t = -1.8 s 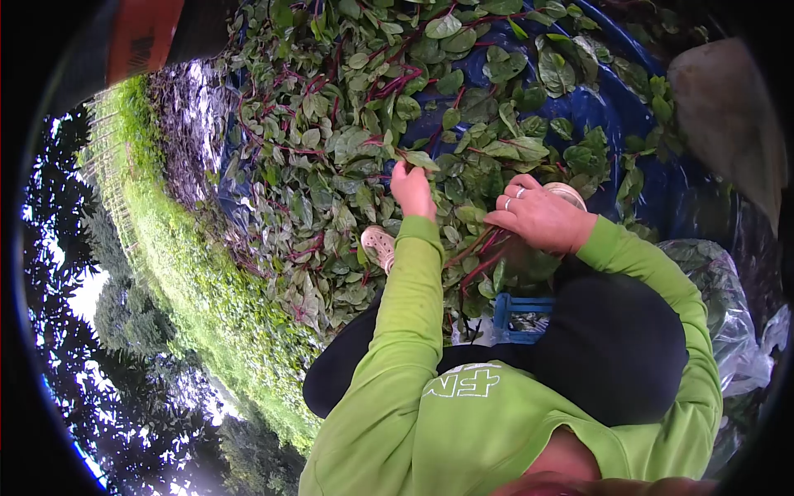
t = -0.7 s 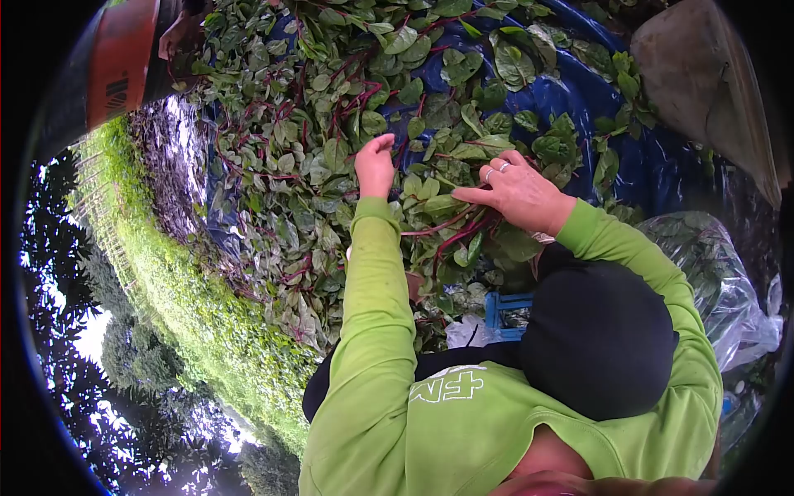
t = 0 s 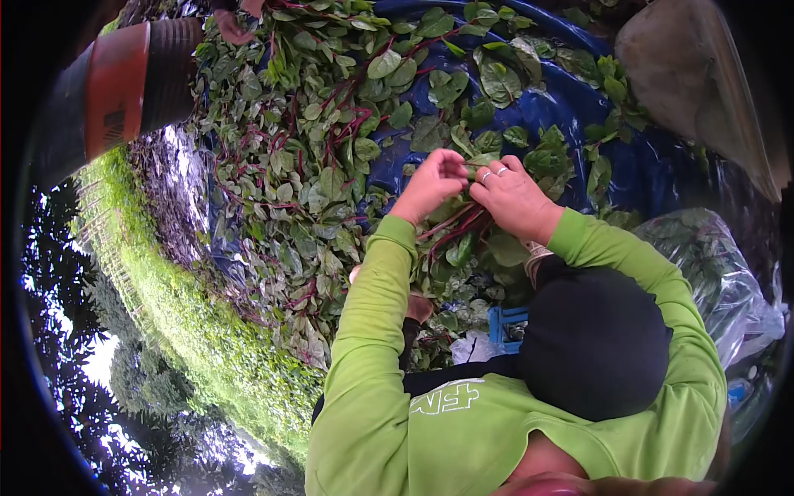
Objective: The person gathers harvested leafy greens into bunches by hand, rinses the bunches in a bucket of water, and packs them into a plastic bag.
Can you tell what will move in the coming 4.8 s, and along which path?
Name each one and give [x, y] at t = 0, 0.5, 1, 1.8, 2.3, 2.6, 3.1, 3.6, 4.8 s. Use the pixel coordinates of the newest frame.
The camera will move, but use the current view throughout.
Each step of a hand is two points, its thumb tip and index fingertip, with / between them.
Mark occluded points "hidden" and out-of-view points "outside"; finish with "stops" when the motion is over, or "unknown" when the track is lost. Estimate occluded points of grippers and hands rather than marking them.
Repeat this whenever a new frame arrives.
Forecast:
bunch of red-stemmed leafy greens: [481, 213] [492, 214] [487, 225] [473, 233] [479, 224] [477, 220] [481, 208] [476, 228] [474, 229]
leafy sprig with curved red stem: [424, 47] [454, 55] [431, 136] [412, 214] hidden hidden hidden hidden hidden
red-stemmed leafy sprig: hidden hidden [400, 65] [400, 65] [398, 80] [439, 130] [457, 164] hidden hidden
left hand: [457, 175]/[460, 157] [455, 61]/[454, 54] [383, 148]/[386, 146] [361, 188]/[347, 174] [377, 109]/[374, 99] [406, 167]/[405, 157] [420, 187]/[430, 171] [418, 104]/[420, 99] [448, 153]/[468, 173]
right hand: [487, 201]/[482, 195] [499, 203]/[490, 197] [492, 215]/[488, 208] [477, 224]/[458, 224] [485, 213]/[481, 210] [482, 205]/[483, 202] [491, 196]/[483, 192] [488, 215]/[482, 214] [480, 218]/[470, 211]

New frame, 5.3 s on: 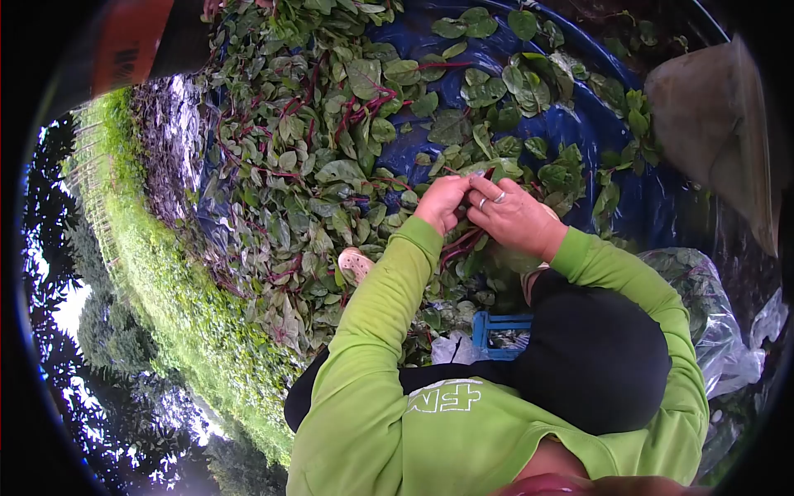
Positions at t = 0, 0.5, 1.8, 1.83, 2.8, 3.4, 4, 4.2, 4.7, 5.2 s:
bunch of red-stemmed leafy greens: [481, 232] [478, 256] [488, 244] [488, 244] [487, 241] [487, 224] [487, 232] [489, 233] [485, 239] [482, 242]
red stem with small leaves: hidden hidden hidden hidden [453, 133] [446, 149] [448, 197] [447, 196] [431, 202] [437, 227]
left hand: [478, 172]/[485, 180] [454, 197]/[447, 175] [409, 85]/[410, 77] [412, 91]/[415, 86] [436, 144]/[442, 138] [438, 150]/[444, 139] [428, 179]/[410, 172] [356, 178]/[341, 178] [385, 192]/[363, 172] [412, 218]/[417, 212]
right hand: [486, 222]/[483, 214] [484, 249]/[481, 244] [498, 239]/[494, 231] [498, 238]/[493, 231] [499, 232]/[492, 224] [499, 219]/[486, 205] [504, 224]/[491, 212] [505, 226]/[492, 214] [501, 232]/[490, 222] [496, 236]/[490, 229]

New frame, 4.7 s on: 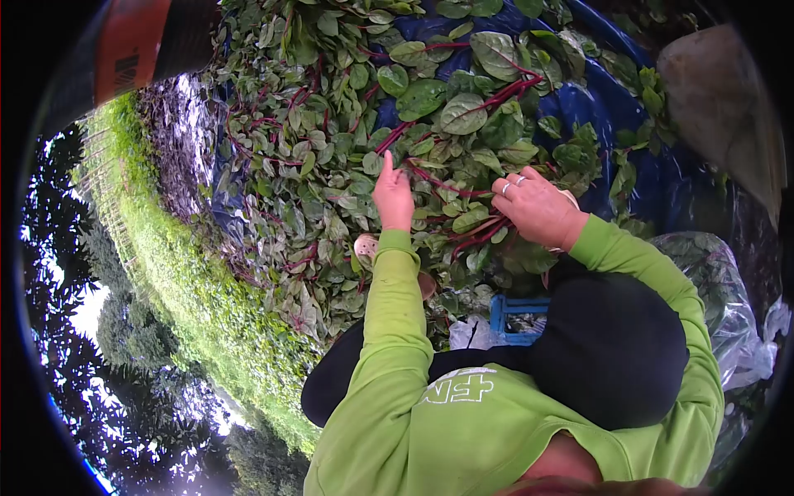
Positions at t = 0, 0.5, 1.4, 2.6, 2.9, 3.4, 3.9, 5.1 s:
red stem with small leaves: [444, 185] [451, 209] hidden hidden hidden hidden hidden hidden
red-stemmed sprig with large leaves: hidden hidden hidden [430, 124] [459, 166] [486, 157] [485, 189] hidden
left hand: [398, 176]/[375, 157] [426, 201]/[431, 195] [406, 159]/[411, 142] [426, 142]/[422, 120] [458, 174]/[466, 154] [487, 181]/[488, 182] [447, 171]/[461, 153] [450, 208]/[453, 205]

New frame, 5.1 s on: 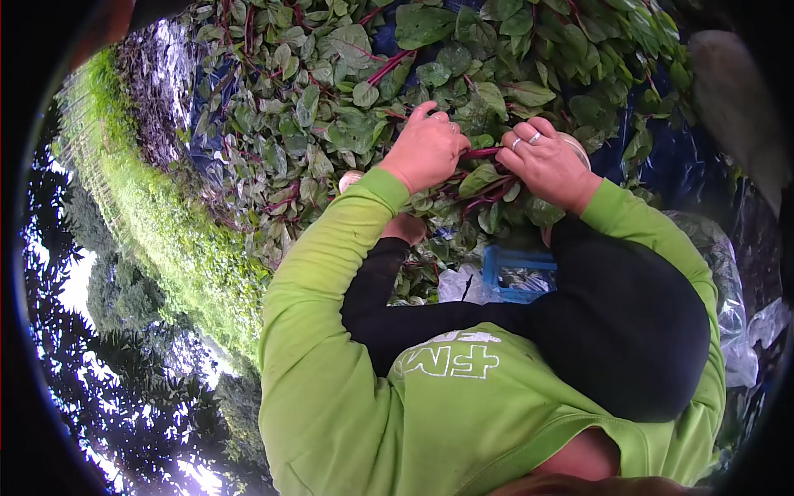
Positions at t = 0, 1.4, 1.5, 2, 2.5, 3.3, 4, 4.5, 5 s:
bunch of red-stemmed leafy greens: [499, 171] [505, 176] [504, 172] [507, 167] [518, 156] hidden hidden hidden hidden
clear plastic bag of greens: [720, 279] [720, 279] [720, 279] [720, 279] [720, 279] [720, 279] [720, 279] [720, 279] [694, 366]
leafy sprig with thick red stem: [390, 66] [421, 43] [419, 38] [503, 89] hidden hidden hidden hidden hidden
left hand: [452, 146]/[456, 143] [414, 61]/[406, 46] [405, 67]/[400, 44] [485, 122]/[491, 109] [507, 159]/[493, 78] unknown
right hand: [518, 170]/[509, 157] [523, 167]/[521, 160] [523, 170]/[519, 160] [518, 155]/[514, 142] [539, 152]/[526, 135] unknown

